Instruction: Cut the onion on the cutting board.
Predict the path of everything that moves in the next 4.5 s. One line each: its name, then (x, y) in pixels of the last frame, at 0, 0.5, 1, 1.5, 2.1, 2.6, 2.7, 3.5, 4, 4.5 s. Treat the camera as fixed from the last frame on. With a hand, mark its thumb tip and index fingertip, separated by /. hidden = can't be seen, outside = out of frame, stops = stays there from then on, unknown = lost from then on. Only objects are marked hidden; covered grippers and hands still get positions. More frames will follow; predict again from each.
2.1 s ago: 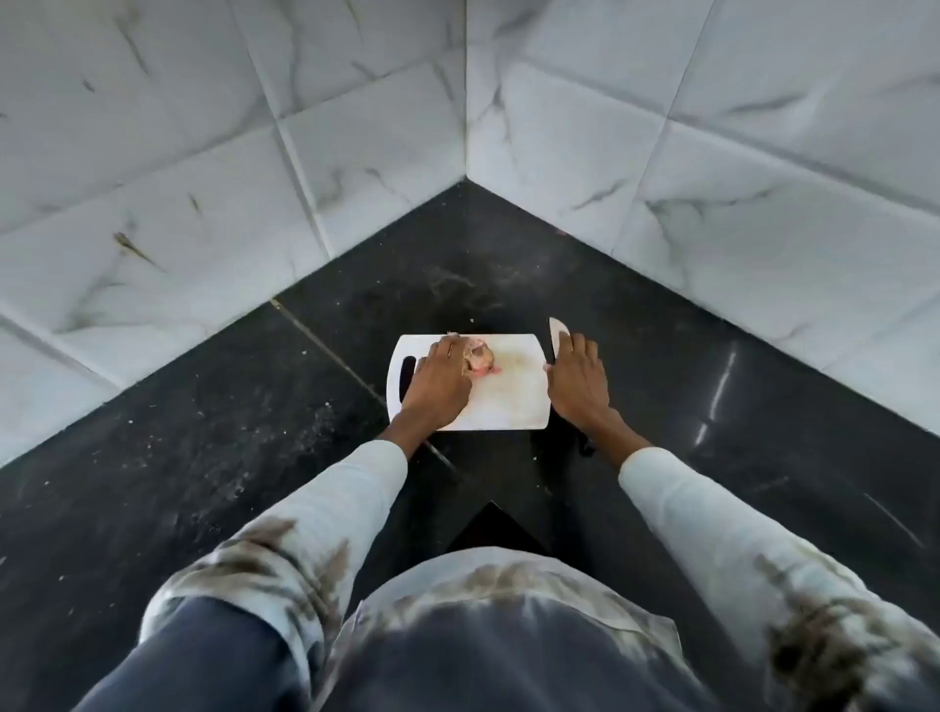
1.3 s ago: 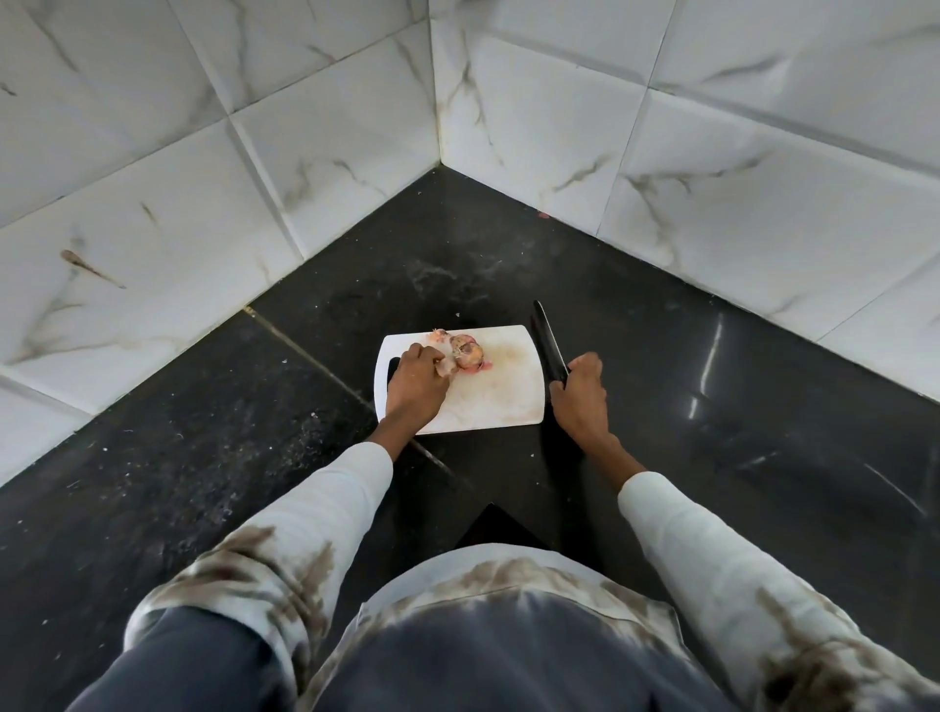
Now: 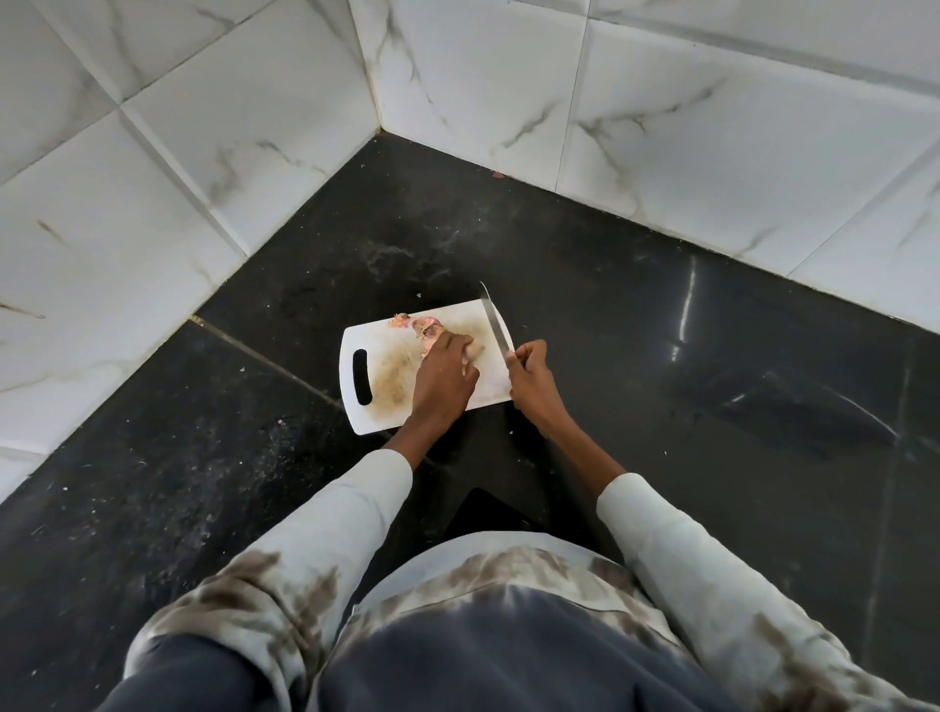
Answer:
kitchen knife with black handle: (501, 332) (477, 338) (470, 343) (470, 342) (465, 338) (461, 335) (460, 335) (463, 338) (464, 346) (469, 354)
left hand: (470, 363)/(467, 339) (455, 360)/(457, 343) (450, 362)/(457, 351) stops
right hand: (510, 351)/(516, 357) (493, 362)/(496, 362) (486, 376)/(488, 364) (487, 381)/(486, 363) (485, 378)/(487, 367) (481, 369)/(483, 355) (484, 371)/(483, 353) (480, 373)/(483, 360) (482, 384)/(486, 372) (485, 388)/(490, 377)

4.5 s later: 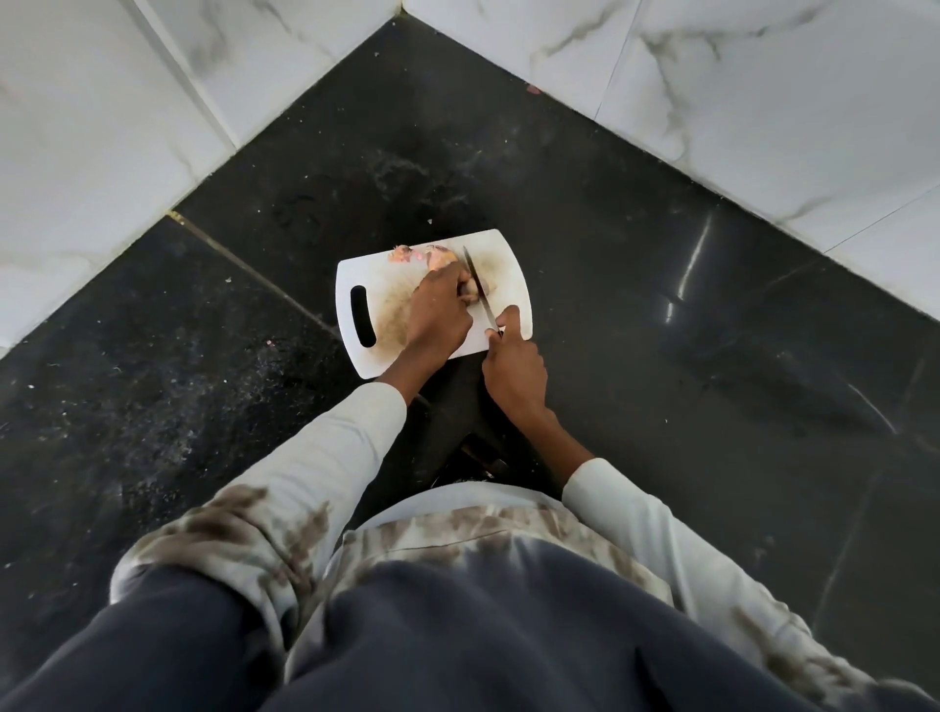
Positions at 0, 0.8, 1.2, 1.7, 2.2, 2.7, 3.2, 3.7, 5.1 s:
kitchen knife with black handle: (482, 295) (484, 266) (466, 258) (471, 260) (482, 262) (528, 259) (491, 265) (494, 273) (480, 291)
small pale onion: (468, 292) (453, 304) (438, 304) (453, 304) (459, 302) (491, 281) (469, 303) stops
left hand: (453, 304)/(465, 294) (453, 305)/(440, 307) (440, 301)/(434, 315) (450, 322)/(444, 301) (447, 321)/(444, 304) (427, 315)/(430, 290) (467, 333)/(460, 283) (474, 308)/(465, 287) (472, 309)/(477, 308)
right hand: (494, 334)/(500, 323) (454, 314)/(484, 297) (436, 313)/(471, 287) (461, 300)/(473, 291) (471, 297)/(479, 292) (494, 287)/(508, 286) (469, 303)/(491, 291) (515, 298)/(501, 306) (499, 334)/(499, 322)

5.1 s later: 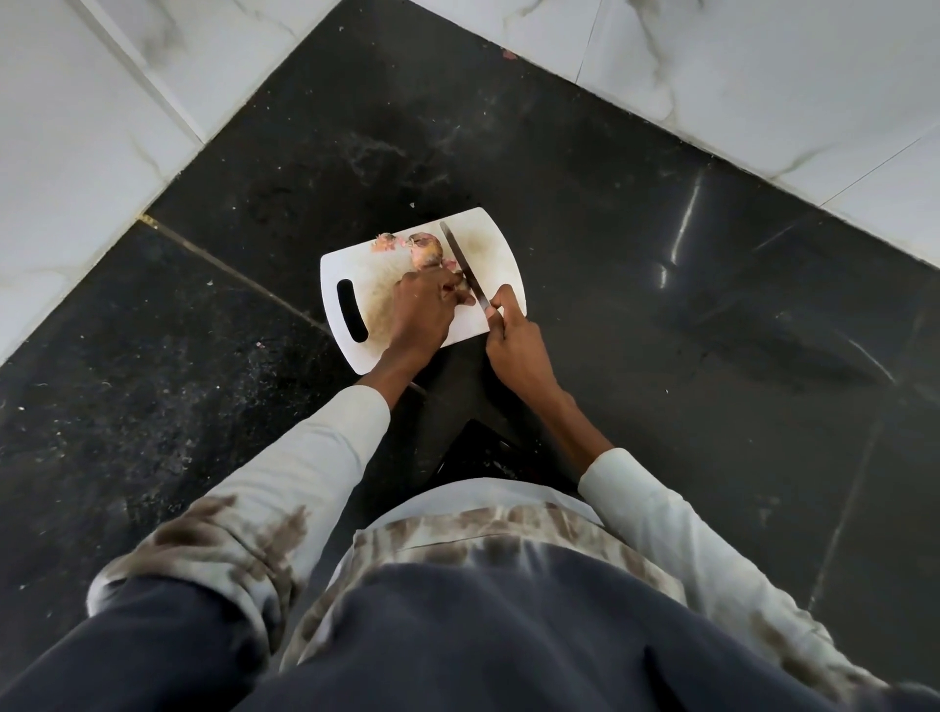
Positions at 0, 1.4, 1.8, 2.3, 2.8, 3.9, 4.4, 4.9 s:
kitchen knife with black handle: (468, 275) (468, 291) (491, 255) (474, 242) (428, 236) (463, 224) (472, 227) (468, 230)
small pale onion: (460, 291) (460, 291) (461, 288) (448, 286) (381, 279) (370, 287) hidden hidden
left hand: (462, 293)/(467, 292) (453, 296)/(457, 284) (453, 300)/(457, 288) (448, 296)/(443, 282) (375, 289)/(378, 290) (364, 284)/(368, 274) (421, 299)/(409, 274) (417, 307)/(403, 282)
right hand: (492, 318)/(491, 305) (489, 331)/(493, 318) (504, 290)/(511, 288) (457, 284)/(478, 277) (431, 291)/(442, 269) (459, 277)/(468, 259) (470, 282)/(474, 264) (467, 281)/(472, 262)

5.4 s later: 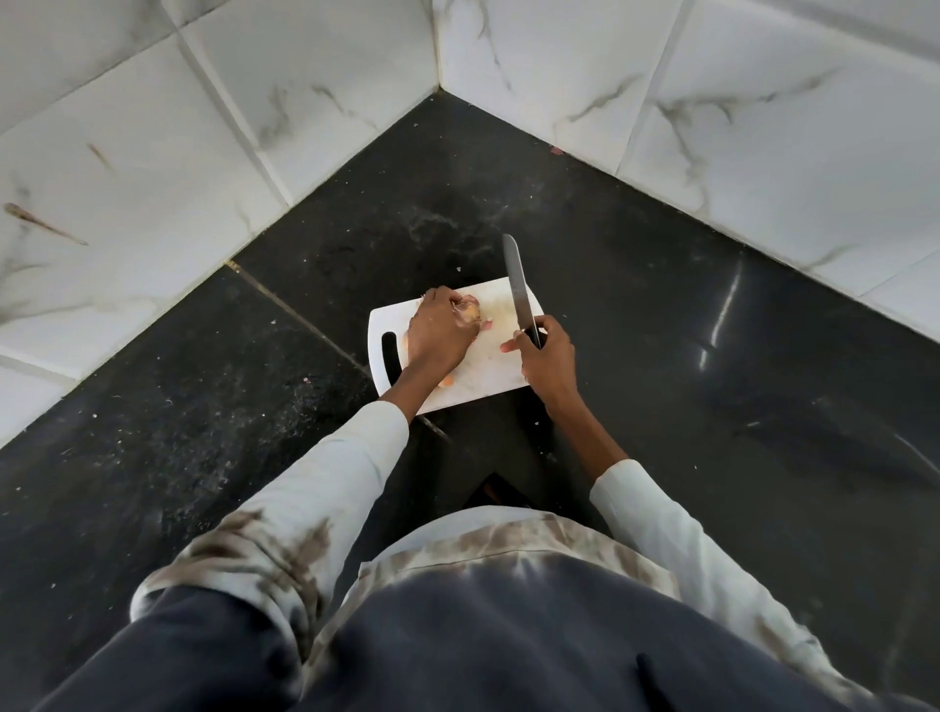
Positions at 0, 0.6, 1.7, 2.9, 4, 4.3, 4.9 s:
kitchen knife with black handle: (520, 292) (518, 306) (494, 322) (486, 313) (526, 303) (517, 293) (502, 303)
larger red onion: (466, 310) (480, 331) (480, 332) (481, 330) (481, 332) (500, 334) (487, 337)
left hand: (484, 319)/(456, 297) (480, 347)/(485, 319) (476, 342)/(477, 327) (471, 345)/(475, 332) (495, 311)/(470, 323) (501, 313)/(478, 333) (488, 354)/(495, 326)
right hand: (517, 334)/(518, 328) (530, 334)/(523, 338) (511, 353)/(506, 346) (505, 351)/(504, 342) (493, 344)/(528, 323) (481, 338)/(519, 310) (483, 344)/(509, 318)

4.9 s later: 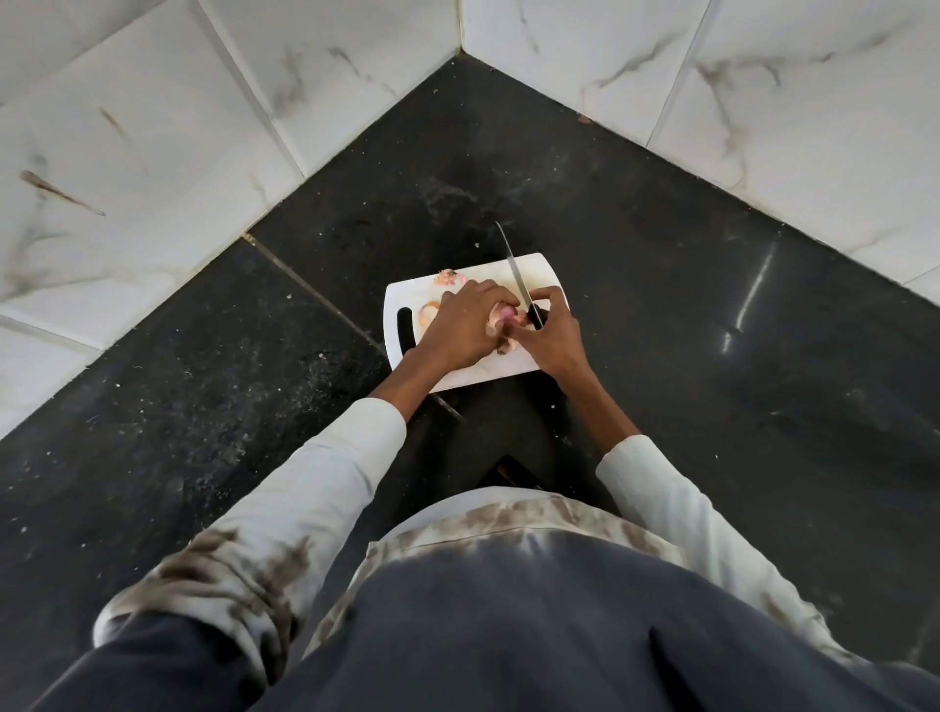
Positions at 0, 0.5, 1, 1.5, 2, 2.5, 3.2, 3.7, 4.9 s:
kitchen knife with black handle: (520, 282) (565, 277) (550, 262) (501, 281) (514, 289) (512, 290) (511, 291) (511, 289) (515, 312)
left hand: (504, 334)/(512, 306) (510, 325)/(511, 302) (513, 312)/(506, 298) (508, 309)/(494, 294) (511, 312)/(501, 300) (507, 319)/(497, 301) (495, 317)/(501, 310) (490, 316)/(500, 313) (490, 317)/(493, 304)
right hand: (499, 324)/(526, 298) (545, 315)/(569, 297) (548, 298)/(553, 287) (523, 314)/(517, 309) (533, 319)/(529, 316) (530, 321)/(525, 318) (532, 335)/(530, 316) (533, 331)/(530, 319) (531, 349)/(536, 334)

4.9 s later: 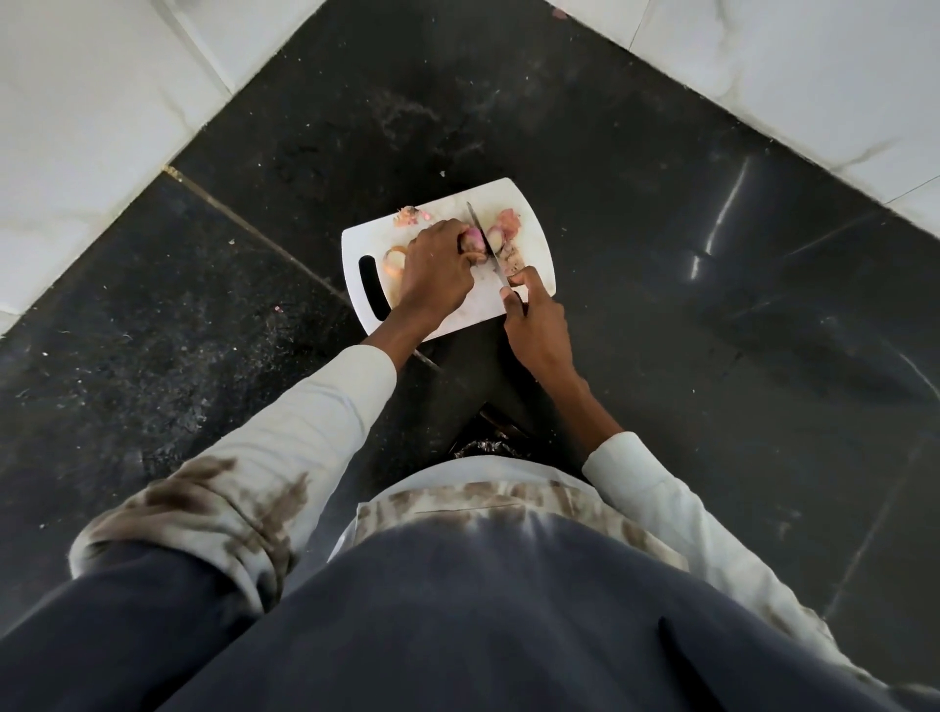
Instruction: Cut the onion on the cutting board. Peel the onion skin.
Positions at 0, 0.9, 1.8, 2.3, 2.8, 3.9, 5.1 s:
kitchen knife with black handle: (489, 251) (557, 214) stops
larger red onion: (472, 241) (472, 243) (469, 244) (471, 247) (471, 215) stops
left hand: (462, 258)/(465, 243) (463, 259)/(464, 240) (457, 263)/(466, 234) (460, 266)/(469, 236) (469, 223)/(467, 204) (443, 226)/(462, 227) (454, 199)/(466, 211)
right hand: (508, 291)/(513, 275) (578, 251)/(582, 247) (564, 257)/(570, 231) (518, 289)/(522, 263) (498, 218)/(500, 206) (493, 223)/(487, 229) (500, 224)/(498, 234)

